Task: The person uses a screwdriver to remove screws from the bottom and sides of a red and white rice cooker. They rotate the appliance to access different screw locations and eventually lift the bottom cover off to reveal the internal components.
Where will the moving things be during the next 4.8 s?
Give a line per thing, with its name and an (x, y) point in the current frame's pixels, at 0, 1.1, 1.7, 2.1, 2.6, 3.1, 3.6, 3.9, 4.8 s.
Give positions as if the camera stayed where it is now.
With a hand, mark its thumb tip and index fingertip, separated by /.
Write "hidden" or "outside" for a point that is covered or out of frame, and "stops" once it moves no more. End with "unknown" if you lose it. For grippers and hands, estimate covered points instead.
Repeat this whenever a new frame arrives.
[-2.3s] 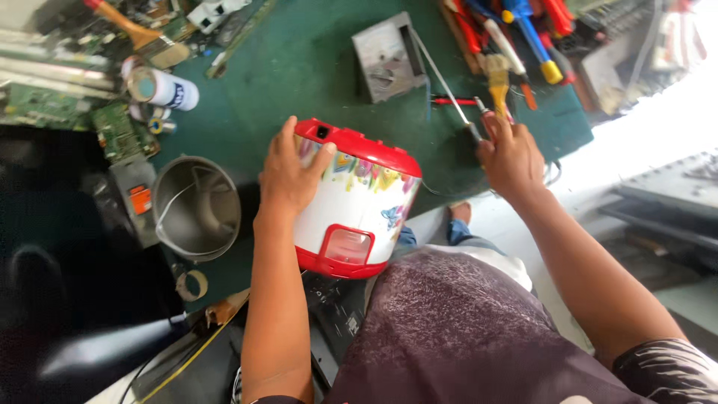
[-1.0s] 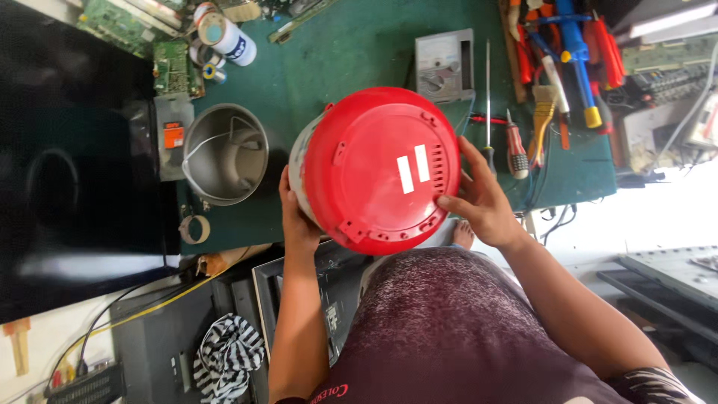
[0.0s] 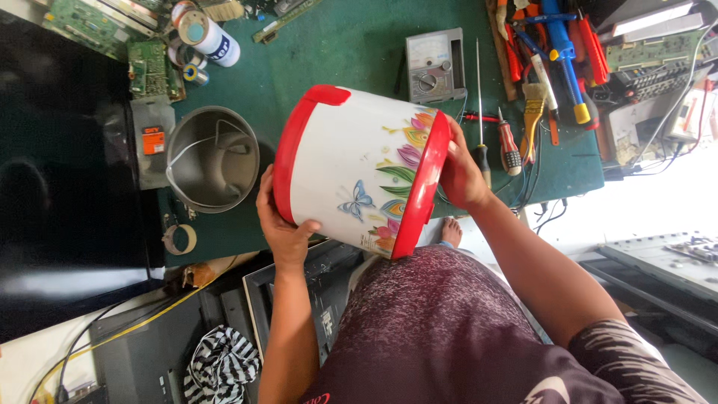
red and white floral rice cooker: (359, 171) (363, 167) (363, 169) (369, 176) (369, 166) (371, 142) (379, 148) (385, 156) (387, 157)
long yellow and black screwdriver: (481, 126) (481, 126) (481, 126) (481, 126) (481, 126) (481, 126) (481, 126) (481, 126) (601, 118)
left hand: (321, 228)/(268, 177) (277, 146)/(283, 134) (278, 148)/(288, 137) (287, 146)/(297, 134) (281, 141)/(297, 131) (310, 177)/(283, 133) (349, 176)/(295, 129) (356, 186)/(300, 137) (355, 189)/(303, 141)
right hand: (450, 144)/(440, 114) (419, 163)/(438, 131) (421, 173)/(439, 136) (433, 187)/(450, 149) (425, 176)/(442, 141) (428, 152)/(437, 126) (507, 168)/(522, 151) (517, 169)/(533, 155) (637, 128)/(642, 111)

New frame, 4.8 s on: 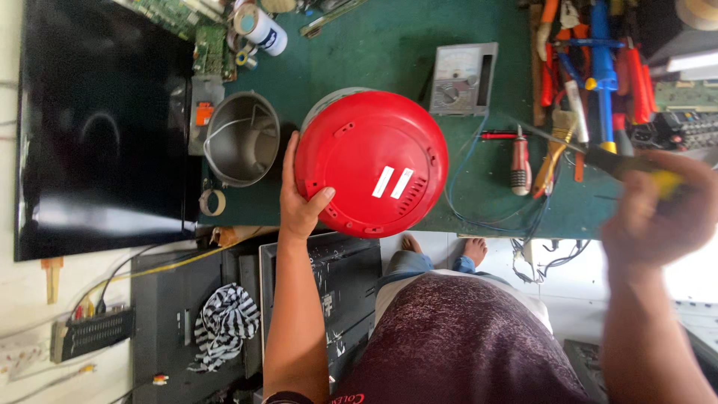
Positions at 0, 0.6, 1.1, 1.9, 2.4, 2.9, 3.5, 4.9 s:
long yellow and black screwdriver: (606, 160) (554, 161) (566, 188) (558, 172) (526, 141) (505, 120) stops
blue desoldering pump with yellow tip: (602, 76) (602, 76) (602, 76) (602, 76) (602, 76) (602, 76) (654, 60) hidden
left hand: (330, 188)/(297, 136) (335, 195)/(293, 128) (336, 179)/(297, 123) (349, 183)/(307, 125) (346, 187)/(305, 129) (340, 191)/(305, 132) (335, 185)/(306, 125) (344, 195)/(309, 142)
right hand: (641, 178)/(650, 161) (511, 170)/(497, 171) (511, 164)/(487, 163) (447, 143)/(448, 104) (518, 174)/(523, 175) (526, 143)/(530, 146) (655, 119)/(659, 117) (606, 16)/outside

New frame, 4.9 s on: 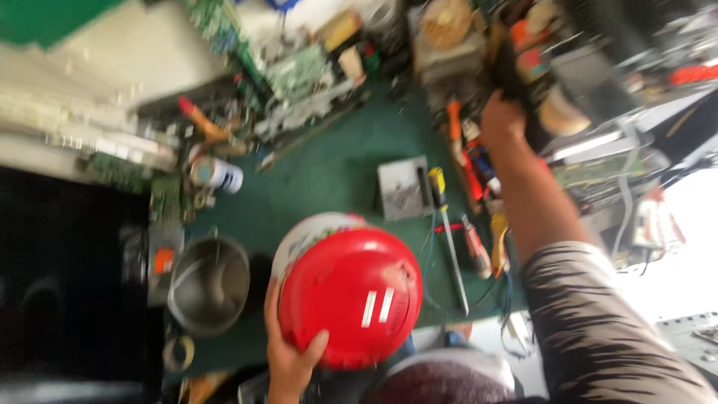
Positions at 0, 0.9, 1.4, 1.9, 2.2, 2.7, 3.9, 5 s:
red and white floral rice cooker: (348, 292) (349, 295) (348, 299) (348, 300) (357, 296) (364, 292) (368, 272) (382, 273)
smaller yellow and black screwdriver: hidden (405, 309) (387, 311) (406, 289) (452, 286) (445, 257) (443, 230) (490, 346)
left hand: (324, 331)/(279, 285) (332, 336)/(276, 292) (339, 339)/(282, 295) (348, 342)/(290, 296) (340, 338)/(280, 300) (354, 344)/(291, 303) (325, 317)/(288, 272) (354, 293)/(309, 266)
right hand: (492, 121)/(503, 89) (377, 315)/(393, 299) (366, 314)/(370, 298) (375, 297)/(378, 282) (434, 289)/(413, 290) (418, 266)/(437, 267) (417, 242)/(435, 243) (465, 353)/(475, 337)

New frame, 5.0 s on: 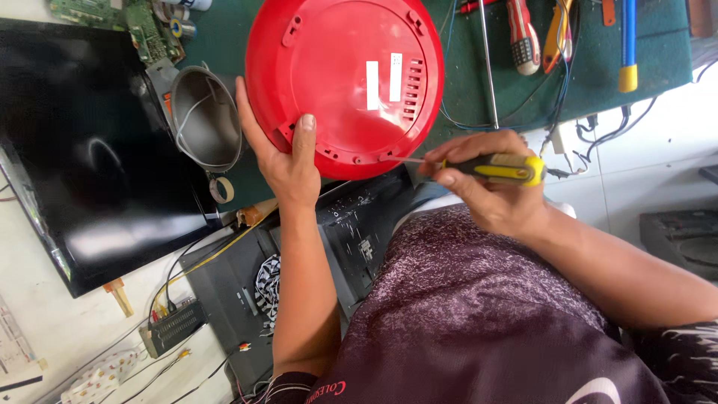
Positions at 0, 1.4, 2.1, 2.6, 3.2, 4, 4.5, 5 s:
red and white floral rice cooker: (344, 84) (343, 75) (310, 88) (319, 98) (317, 91) (318, 94) (321, 94) (313, 99)
smaller yellow and black screwdriver: (480, 167) (513, 211) (488, 180) (537, 92) (396, 156) (389, 141) (397, 163) (370, 173)
left hand: (303, 115)/(238, 84) (296, 106)/(236, 64) (261, 126)/(208, 89) (273, 141)/(215, 94) (274, 129)/(215, 91) (284, 136)/(221, 104) (283, 135)/(220, 104) (277, 140)/(218, 113)
right hand: (444, 178)/(460, 157) (473, 214)/(494, 193) (445, 180)/(460, 165) (490, 108)/(500, 93) (395, 168)/(373, 108) (389, 153)/(374, 82) (396, 174)/(378, 107) (371, 184)/(344, 123)

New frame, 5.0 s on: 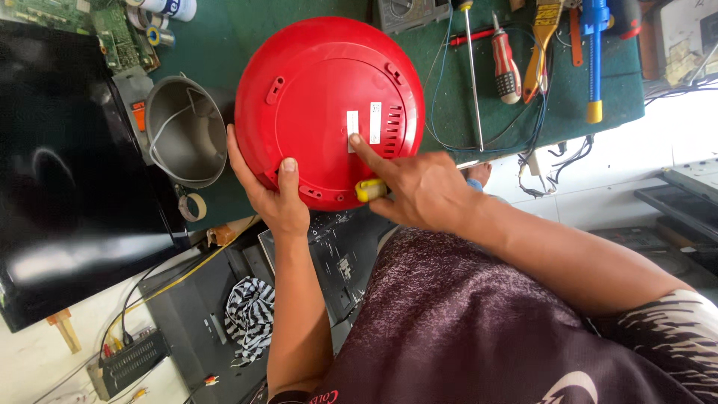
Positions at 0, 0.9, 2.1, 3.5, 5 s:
red and white floral rice cooker: (329, 113) (320, 122) (335, 132) (307, 118) (319, 126)
red-handled short screwdriver: (505, 63) (505, 63) (505, 63) (508, 62) (428, 94)
smaller yellow and black screwdriver: (376, 189) (519, 11) (507, 9) stops
left hand: (291, 152)/(228, 122) (315, 168)/(238, 142) (287, 177)/(267, 160) (250, 128)/(203, 128) (266, 104)/(256, 75)
right hand: (376, 199)/(353, 139) (534, 41)/(528, 4) (415, 79)/(397, 121) (523, 81)/(522, 75) (402, 99)/(409, 107)

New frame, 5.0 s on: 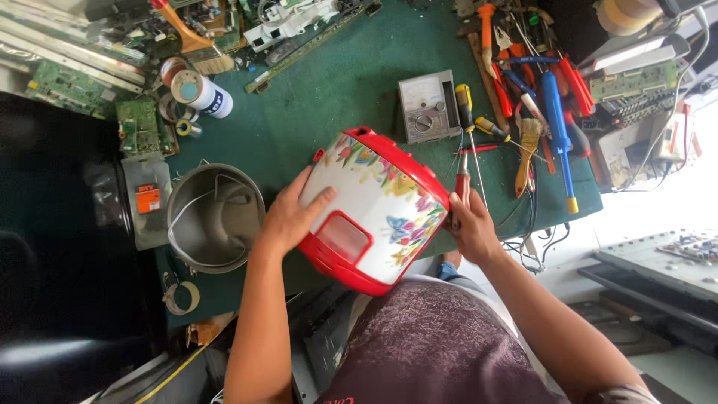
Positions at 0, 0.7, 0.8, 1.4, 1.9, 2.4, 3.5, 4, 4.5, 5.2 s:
red and white floral rice cooker: (372, 211) (421, 228) (433, 231) (451, 230) (443, 225) (440, 223) (428, 224) (424, 226) (422, 227) (418, 225)
red-handled short screwdriver: (462, 189) (493, 194) (507, 201) (551, 254) (541, 238) (545, 209) (504, 227) (488, 221) (477, 226) (516, 171)
left hand: (339, 192)/(315, 167) (434, 192)/(378, 148) (445, 196)/(384, 152) (479, 199)/(409, 153) (467, 206)/(404, 159) (463, 203)/(397, 161) (448, 206)/(380, 158) (446, 203)/(373, 162) (445, 199)/(372, 161) (448, 204)/(373, 155)
right hand: (444, 192)/(444, 198) (480, 202)/(487, 203) (508, 208)/(505, 208) (537, 263)/(539, 236) (542, 254)/(535, 229) (545, 217)/(526, 207) (510, 253)/(501, 218) (483, 247)/(488, 215) (471, 246)/(483, 229) (514, 194)/(495, 190)

